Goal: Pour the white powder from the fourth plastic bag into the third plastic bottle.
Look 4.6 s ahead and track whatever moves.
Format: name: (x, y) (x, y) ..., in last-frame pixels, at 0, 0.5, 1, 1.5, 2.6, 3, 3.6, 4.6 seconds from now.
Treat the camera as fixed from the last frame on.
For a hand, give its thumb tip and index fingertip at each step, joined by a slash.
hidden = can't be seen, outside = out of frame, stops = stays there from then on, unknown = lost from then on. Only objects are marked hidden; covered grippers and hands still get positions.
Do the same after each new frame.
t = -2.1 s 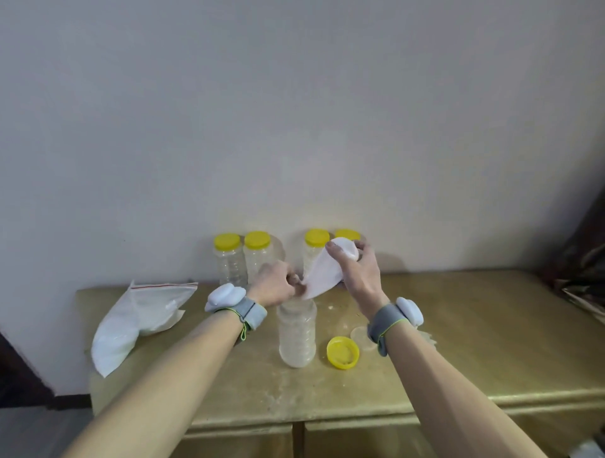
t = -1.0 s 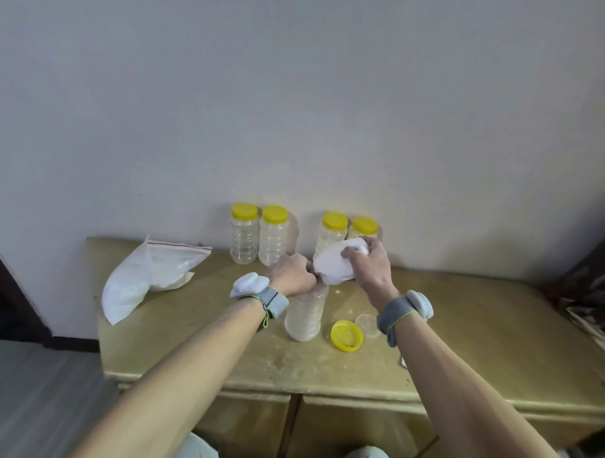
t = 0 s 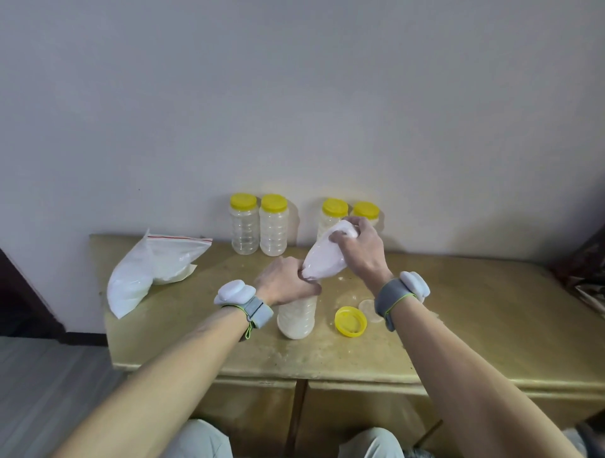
left hand: (318, 289)/(301, 288) (319, 289)/(314, 281) (324, 281)/(319, 275) (323, 284)/(316, 268) (326, 294)/(324, 263) stops
right hand: (335, 233)/(343, 219) (330, 231)/(339, 217) (329, 229)/(337, 215) (331, 232)/(338, 220) (330, 232)/(332, 216) (322, 235)/(322, 218) (320, 236)/(325, 219) (336, 241)/(333, 246)

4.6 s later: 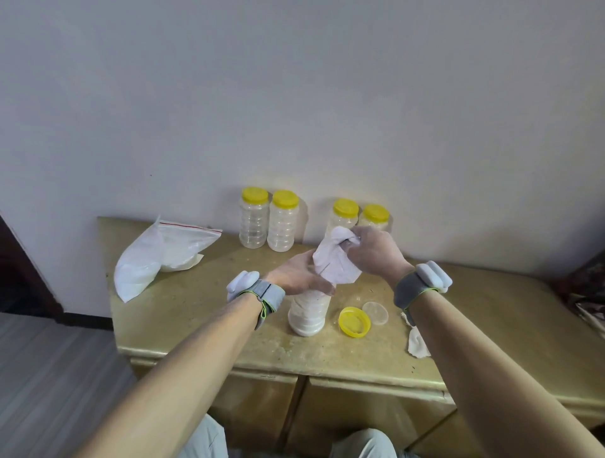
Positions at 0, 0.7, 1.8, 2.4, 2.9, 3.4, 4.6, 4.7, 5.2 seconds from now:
small clear plastic zip bag: (335, 257) (331, 255) (330, 252) (333, 253) (330, 252) (324, 257) (326, 250) (327, 250) (322, 251)
left hand: (335, 292)/(333, 260) (338, 293)/(334, 263) (334, 291)/(331, 261) (338, 294)/(334, 262) (340, 293)/(333, 260) (318, 237)/(313, 234) (299, 218)/(297, 224) (301, 217)/(301, 222) (297, 227)/(302, 229)
right hand: (349, 241)/(345, 245) (337, 240)/(341, 242) (340, 230)/(331, 228) (337, 226)/(342, 230) (347, 231)/(339, 224) (336, 245)/(337, 232) (356, 233)/(363, 240) (357, 233)/(360, 238) (331, 243)/(339, 249)

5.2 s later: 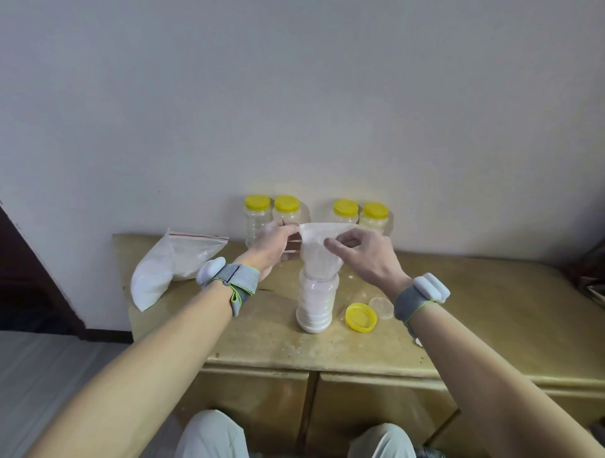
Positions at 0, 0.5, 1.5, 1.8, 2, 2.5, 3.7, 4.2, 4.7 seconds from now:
small clear plastic zip bag: (321, 248) (321, 246) (323, 253) (325, 249) (324, 245) (328, 248) (335, 246) (336, 243) (332, 251)
left hand: (297, 228)/(301, 229) (308, 239)/(308, 241) (318, 231)/(320, 243) (312, 252)/(319, 243) (320, 256)/(321, 253) (318, 267)/(316, 247) (342, 271)/(339, 270) stops
right hand: (328, 240)/(337, 246) (335, 238)/(334, 240) (328, 243)/(331, 235) (331, 236)/(338, 239) (327, 237)/(341, 220) (334, 226)/(336, 223) (350, 226)/(337, 226) (344, 222)/(342, 225) (351, 227)/(334, 226)

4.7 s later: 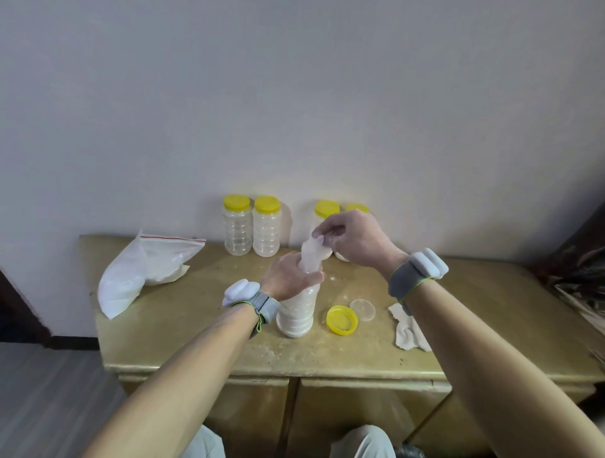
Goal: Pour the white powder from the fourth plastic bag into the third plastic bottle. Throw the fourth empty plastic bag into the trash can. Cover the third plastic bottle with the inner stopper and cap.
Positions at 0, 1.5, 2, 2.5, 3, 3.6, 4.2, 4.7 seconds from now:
small clear plastic zip bag: (312, 255) (322, 245) (342, 248) (349, 278) (433, 339) (453, 455) outside hidden
left hand: (323, 275)/(320, 272) (326, 276)/(312, 275) (325, 276)/(309, 240) (334, 255)/(330, 242) (433, 323)/(429, 308) (425, 377)/(423, 358) (422, 375)/(425, 355) (408, 339)/(411, 329)
right hand: (331, 231)/(314, 229) (339, 225)/(333, 223) (384, 237)/(384, 237) (369, 289)/(386, 270) (433, 337)/(438, 332) outside outside (430, 355)/(436, 359)

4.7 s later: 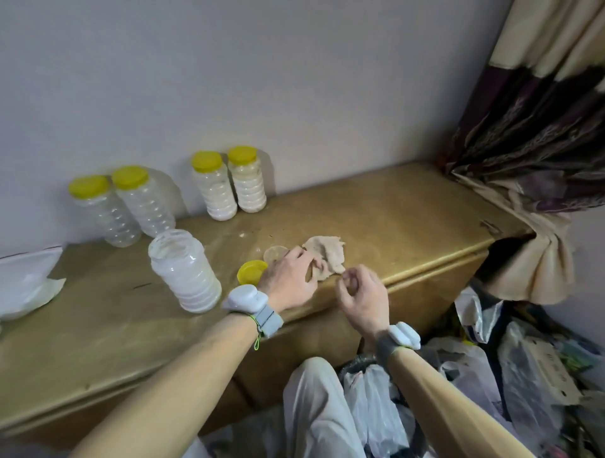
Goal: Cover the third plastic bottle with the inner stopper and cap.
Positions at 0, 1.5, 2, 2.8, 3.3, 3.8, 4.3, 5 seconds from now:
clear ribbed plastic bottle: (185, 272) (186, 270) (157, 292) (151, 298) (155, 303) (154, 303) (158, 303) (152, 306)
clear round inner stopper: (275, 255) (278, 250) (194, 254) (189, 270) (195, 275) (194, 278) (200, 278) (191, 280)
left hand: (315, 274)/(318, 263) (210, 276)/(174, 257) (175, 309)/(157, 277) (177, 311)/(159, 276) (176, 316)/(164, 278) (177, 319)/(165, 279) (175, 320)/(164, 281) (179, 318)/(163, 280)
right hand: (341, 281)/(347, 283) (274, 250)/(288, 244) (194, 248)/(189, 245) (191, 271)/(181, 257) (197, 274)/(187, 269) (179, 300)/(191, 264) (218, 281)/(220, 258) (173, 291)/(181, 265)

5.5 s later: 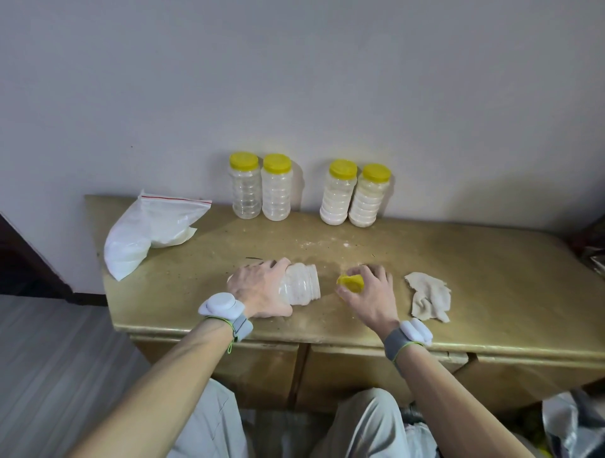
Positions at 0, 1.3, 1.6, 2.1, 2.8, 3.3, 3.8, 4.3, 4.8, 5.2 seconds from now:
clear ribbed plastic bottle: (277, 286) (277, 289) (275, 290) (273, 287) (273, 287) (272, 286) (273, 287) (269, 284) (267, 285) (264, 278)
yellow screw cap: (352, 284) (319, 287) (318, 286) (314, 282) (313, 281) (311, 280) (311, 277) (306, 274) (303, 275) (298, 267)
left hand: (288, 308)/(289, 270) (288, 310)/(290, 272) (289, 311)/(289, 272) (288, 307)/(287, 268) (288, 309)/(287, 268) (287, 306)/(287, 267) (287, 308)/(286, 269) (286, 305)/(284, 267) (284, 306)/(283, 268) (285, 293)/(277, 260)
right hand: (337, 288)/(347, 278) (312, 285)/(312, 278) (318, 263)/(314, 302) (318, 266)/(314, 293) (318, 274)/(312, 271) (313, 266)/(308, 281) (299, 261)/(304, 281) (297, 270)/(306, 274) (293, 269)/(301, 273) (299, 245)/(298, 265)

